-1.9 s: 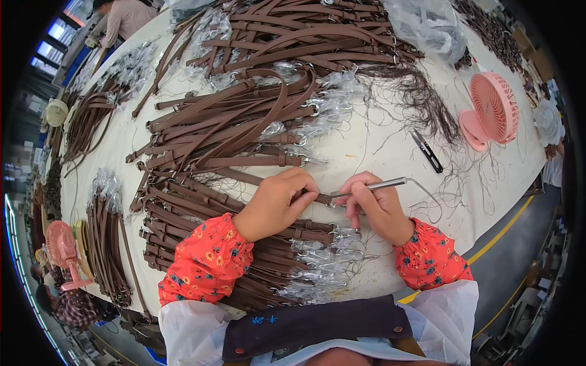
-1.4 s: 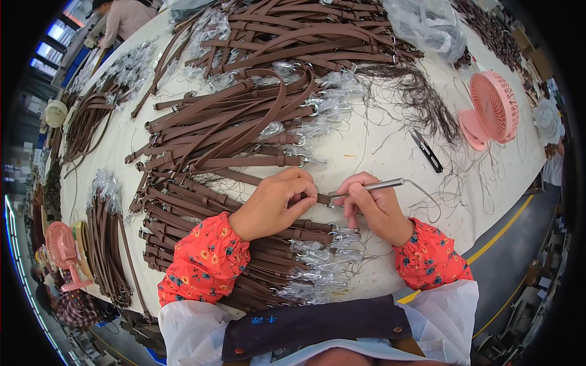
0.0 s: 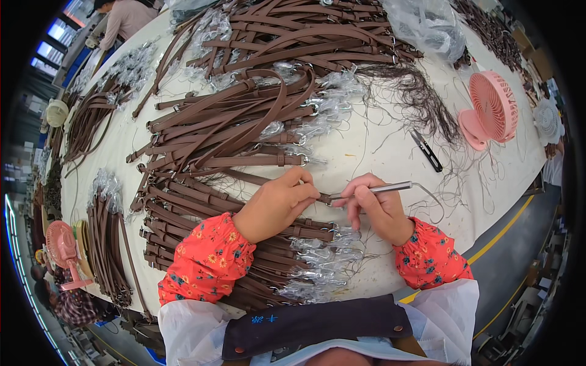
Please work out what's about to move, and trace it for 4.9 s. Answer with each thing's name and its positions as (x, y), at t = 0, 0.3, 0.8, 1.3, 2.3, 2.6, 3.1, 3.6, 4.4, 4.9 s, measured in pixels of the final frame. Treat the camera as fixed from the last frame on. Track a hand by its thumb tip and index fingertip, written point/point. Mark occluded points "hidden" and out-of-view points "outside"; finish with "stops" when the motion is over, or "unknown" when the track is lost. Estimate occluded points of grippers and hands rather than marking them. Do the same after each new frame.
brown leather strap with clasp: (244, 177) (244, 177) (245, 176) (244, 176) (239, 190) (229, 192) hidden hidden hidden hidden
brown leather strap with clasp: (238, 161) (238, 161) (238, 161) (238, 161) (238, 161) (238, 161) (238, 186) stops
left hand: (310, 203)/(312, 196) (311, 200)/(315, 196) (311, 198)/(314, 193) (313, 195)/(318, 188) (311, 210)/(313, 206) (303, 185)/(308, 172) (316, 206)/(321, 191) (315, 207)/(320, 196) (308, 207)/(309, 202) (309, 211)/(313, 204)
right hand: (358, 189)/(345, 195) (354, 188)/(343, 195) (352, 188)/(340, 198) (356, 183)/(344, 192) (359, 186)/(345, 191) (365, 183)/(350, 186) (361, 185)/(346, 181) (361, 183)/(344, 180) unknown

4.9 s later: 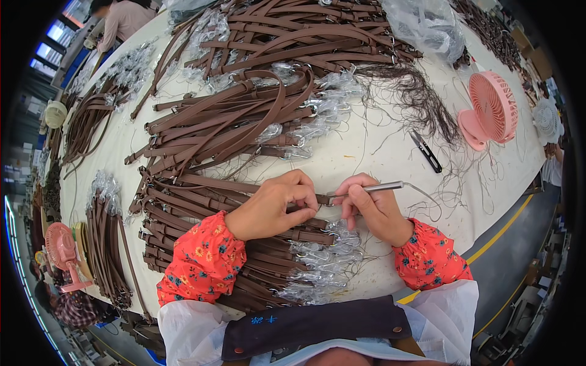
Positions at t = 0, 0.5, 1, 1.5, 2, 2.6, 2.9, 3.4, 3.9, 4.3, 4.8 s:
silver corded heat pen: (370, 188) (369, 188) (369, 187) (368, 191) (367, 190) (369, 188) (371, 185) (378, 178) (367, 191) (366, 191) (372, 184)
left hand: (310, 212)/(313, 206) (293, 202)/(296, 188) (305, 202)/(303, 198) (306, 199)/(304, 191) unknown
right hand: (353, 186)/(339, 193) (355, 186)/(341, 187) (357, 185)/(342, 187) (350, 190)/(337, 198) (349, 190)/(336, 198) (357, 186)/(341, 189) (361, 184)/(345, 183) (371, 173)/(352, 177) (348, 192)/(337, 200) (347, 192)/(337, 201) (362, 179)/(346, 189)

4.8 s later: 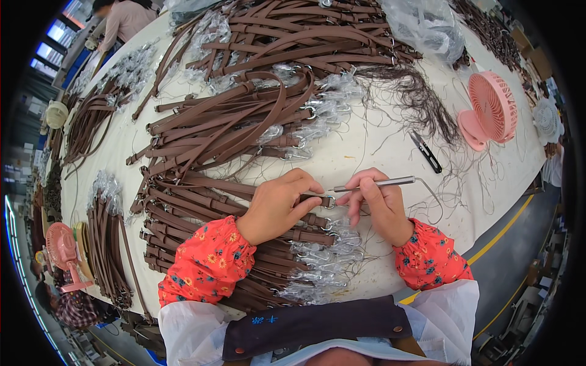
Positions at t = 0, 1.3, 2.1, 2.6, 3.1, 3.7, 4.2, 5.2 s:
silver corded heat pen: (374, 184) (368, 189) (361, 202) (376, 193) (376, 189) (373, 190) (380, 182) (367, 195)
brown leather strap with clasp: (238, 188) (238, 190) (253, 203) (220, 192) (220, 192) hidden hidden hidden
brown leather strap with clasp: (256, 152) (256, 152) (260, 151) (233, 166) (219, 171) (219, 214) (232, 195) (231, 198)
left hand: (314, 199)/(317, 192) (314, 201)/(309, 195) (261, 163)/(257, 160) (288, 184)/(283, 182) (280, 197)/(279, 189) (277, 222)/(292, 214) (304, 185)/(312, 175) (300, 207)/(299, 202)
right hand: (363, 179)/(348, 189) (349, 189)/(338, 199) (345, 206)/(331, 198) (367, 194)/(351, 184) (367, 189)/(352, 180) (359, 191)/(345, 182) (367, 183)/(355, 168) (346, 197)/(333, 202)

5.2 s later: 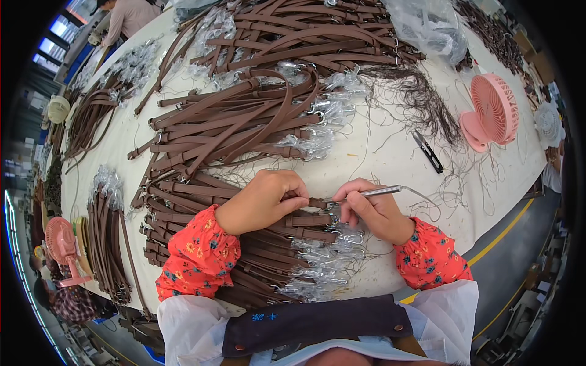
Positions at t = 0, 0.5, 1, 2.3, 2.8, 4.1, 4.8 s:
silver corded heat pen: (369, 193) (366, 193) (368, 193) hidden (370, 188) (374, 179) (369, 187)
left hand: (303, 204)/(301, 198) (305, 212)/(302, 206) (309, 214)/(304, 205) (307, 208)/(303, 203) (305, 206)/(306, 195) (316, 200)/(319, 192) (311, 196)/(309, 193)

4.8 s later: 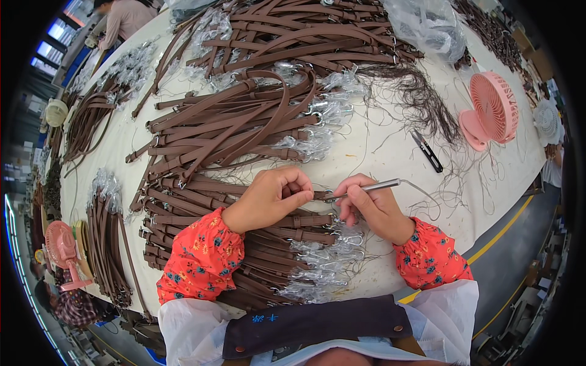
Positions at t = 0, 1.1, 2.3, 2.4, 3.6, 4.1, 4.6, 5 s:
silver corded heat pen: (368, 188) (368, 188) (368, 188) (368, 188) (354, 214) (396, 183) (383, 183) (352, 189)
brown leather strap with clasp: (236, 189) (237, 192) (238, 192) (237, 192) (243, 229) stops
brown leather strap with clasp: (284, 100) (284, 100) (284, 100) (284, 100) (265, 112) (252, 158) (274, 187) (246, 192)
brown leather strap with clasp: (303, 103) (303, 103) (303, 103) (303, 103) (287, 106) (289, 161) (278, 197) (248, 176)
left hand: (310, 197)/(307, 194) (311, 196)/(308, 191) (308, 203)/(304, 198) (308, 204)/(303, 198) (254, 142)/(254, 122) (235, 219)/(230, 160) (235, 216)/(251, 181) (242, 195)/(246, 176)
right hand: (352, 187)/(336, 195) (353, 186)/(337, 194) (351, 187)/(335, 193) (351, 187)/(335, 193) (336, 224)/(326, 218) (354, 191)/(377, 163) (350, 196)/(360, 167) (338, 201)/(331, 183)

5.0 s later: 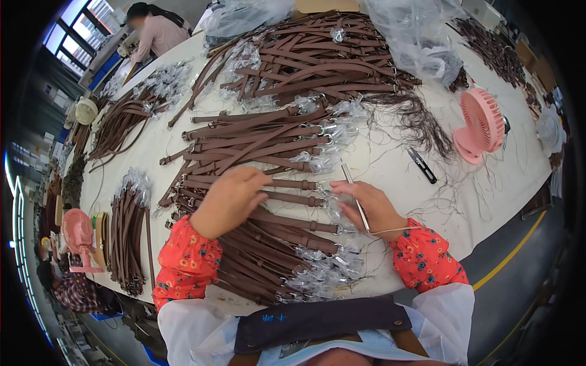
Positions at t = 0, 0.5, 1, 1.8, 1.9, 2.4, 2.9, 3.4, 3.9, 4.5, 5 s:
silver corded heat pen: (355, 197) (359, 196) (355, 205) (363, 201) stops
brown leather strap with clasp: (267, 194) (256, 198) (275, 198) (257, 197) (256, 197) (258, 197) (259, 197) (259, 198) (259, 198) (254, 196) (260, 191)
left hand: (264, 197)/(268, 181) (315, 215)/(317, 198) (272, 203)/(274, 188) (310, 207)/(311, 204) (308, 209)/(308, 206) (313, 216)/(311, 213) (316, 223)/(315, 213) (315, 212)/(314, 205) (316, 208)/(314, 201) (304, 187)/(301, 179) (314, 213)/(314, 205)
right hand: (344, 208)/(337, 190) (344, 205)/(340, 192) (347, 216)/(339, 202) (353, 197)/(341, 194) (352, 201)/(341, 200) (347, 204)/(337, 205) (349, 203)/(338, 204) (347, 204)/(337, 207) (346, 205)/(336, 208) (347, 205)/(337, 207) (354, 199)/(342, 199)

